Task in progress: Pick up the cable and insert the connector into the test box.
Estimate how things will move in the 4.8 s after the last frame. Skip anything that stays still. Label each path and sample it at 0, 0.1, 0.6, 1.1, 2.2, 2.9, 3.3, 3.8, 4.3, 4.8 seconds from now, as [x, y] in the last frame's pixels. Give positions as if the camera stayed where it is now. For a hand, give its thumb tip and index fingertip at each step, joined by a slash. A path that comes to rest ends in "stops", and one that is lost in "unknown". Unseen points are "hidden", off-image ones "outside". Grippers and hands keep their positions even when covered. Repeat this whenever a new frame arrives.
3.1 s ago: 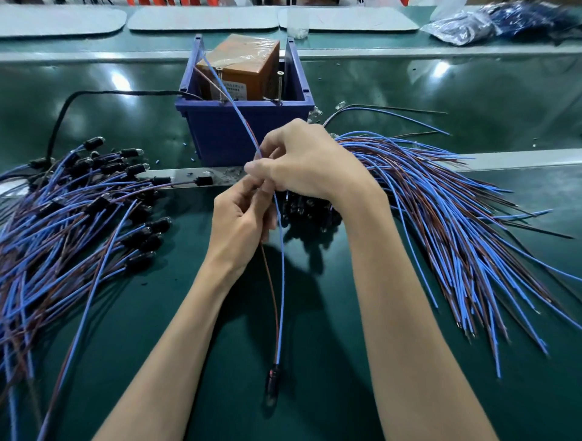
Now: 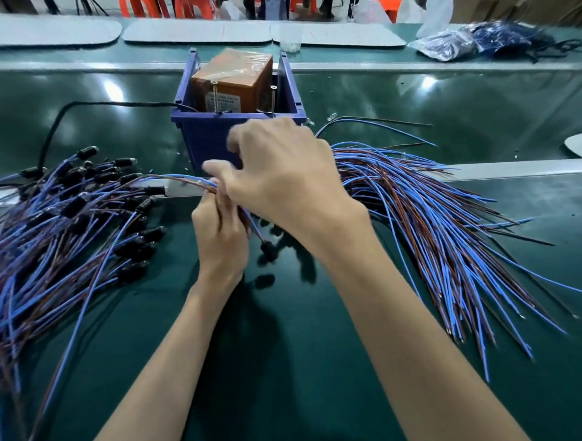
blue and brown wire cable with black lamp socket: [214, 186] [258, 226] [267, 163] [274, 213] [287, 183] [321, 202] [320, 200] [325, 205] stops
left hand: [227, 191]/[234, 212] [245, 202]/[252, 222] [270, 194]/[256, 237] [252, 178]/[258, 208] [199, 180]/[209, 175] [207, 179]/[218, 166] [228, 173]/[232, 163] [239, 179]/[244, 167] [242, 186]/[241, 172] [218, 178]/[224, 171]
right hand: [200, 163]/[228, 158] [165, 178]/[196, 157] [266, 62]/[233, 69] [230, 103]/[220, 116] [298, 96]/[284, 103] [311, 129]/[304, 143] [321, 139]/[308, 147] [311, 134]/[303, 152] stops

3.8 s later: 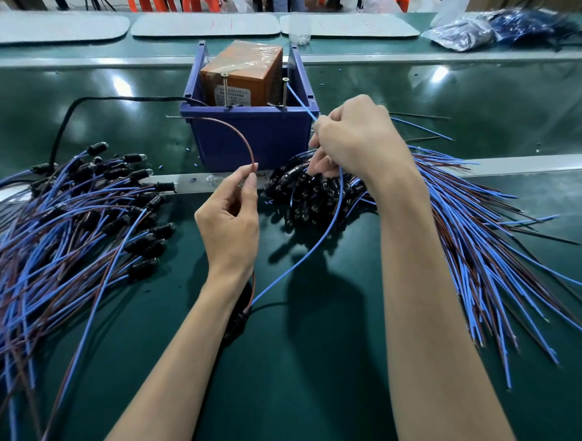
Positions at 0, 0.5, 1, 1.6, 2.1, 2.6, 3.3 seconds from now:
blue and brown wire cable with black lamp socket: [339, 202] [340, 201] [343, 202] [343, 202] [340, 207] [341, 211] [334, 221]
left hand: [251, 175]/[255, 162] [254, 182]/[252, 167] [229, 175]/[236, 167] [259, 186]/[271, 186] [290, 200]/[298, 205] [302, 210]/[308, 217] [340, 245]/[333, 244]
right hand: [324, 128]/[316, 147] [324, 131]/[314, 152] [325, 130]/[315, 151] [321, 137]/[310, 160] [314, 142]/[303, 162] [311, 147]/[299, 167] [311, 139]/[298, 161]

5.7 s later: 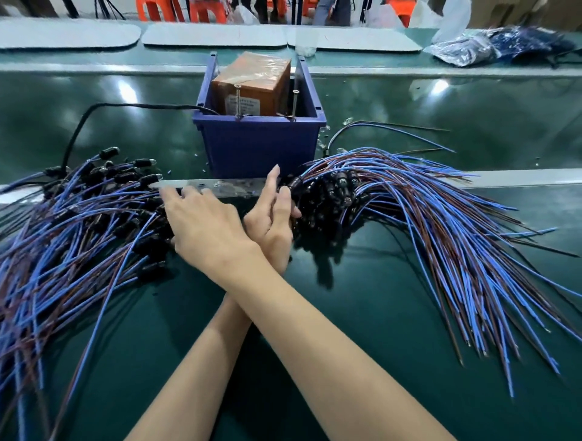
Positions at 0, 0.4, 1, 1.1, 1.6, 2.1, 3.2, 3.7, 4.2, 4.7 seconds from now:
blue and brown wire cable with black lamp socket: hidden [155, 220] [229, 201] [238, 184] [293, 230] [277, 234] [273, 211] [281, 232] [286, 239] [289, 241]
right hand: [181, 230]/[167, 198] [178, 227]/[161, 222] [260, 90]/[271, 110] [274, 81]/[282, 105] [264, 105]/[269, 142] [244, 129]/[247, 148] [339, 76]/[333, 97] [336, 135]/[327, 144] [319, 140]/[317, 148] [318, 139]/[299, 143]

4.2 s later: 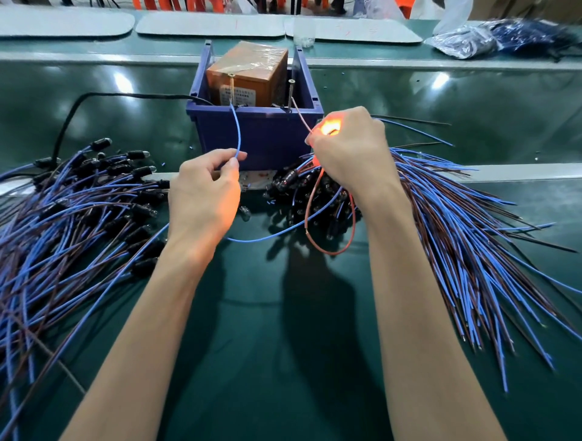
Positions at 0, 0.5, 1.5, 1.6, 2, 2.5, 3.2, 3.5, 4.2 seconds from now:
blue and brown wire cable with black lamp socket: [282, 233] [285, 235] [289, 235] [295, 239] [292, 234] [275, 226] [295, 240] [339, 276] [514, 36]
left hand: [228, 158]/[246, 151] [229, 159]/[249, 158] [233, 150]/[252, 154] [249, 138]/[271, 156] [253, 118]/[253, 145] [146, 115]/[158, 162] [230, 167]/[249, 206] [329, 255]/[325, 266] [352, 279]/[359, 234]
right hand: [316, 133]/[313, 140] [315, 131]/[296, 135] [305, 127]/[297, 128] [295, 134]/[288, 129] [308, 147]/[263, 110] [306, 100]/[307, 103] [335, 108]/[340, 115] [338, 100]/[334, 104] [509, 13]/[497, 2]

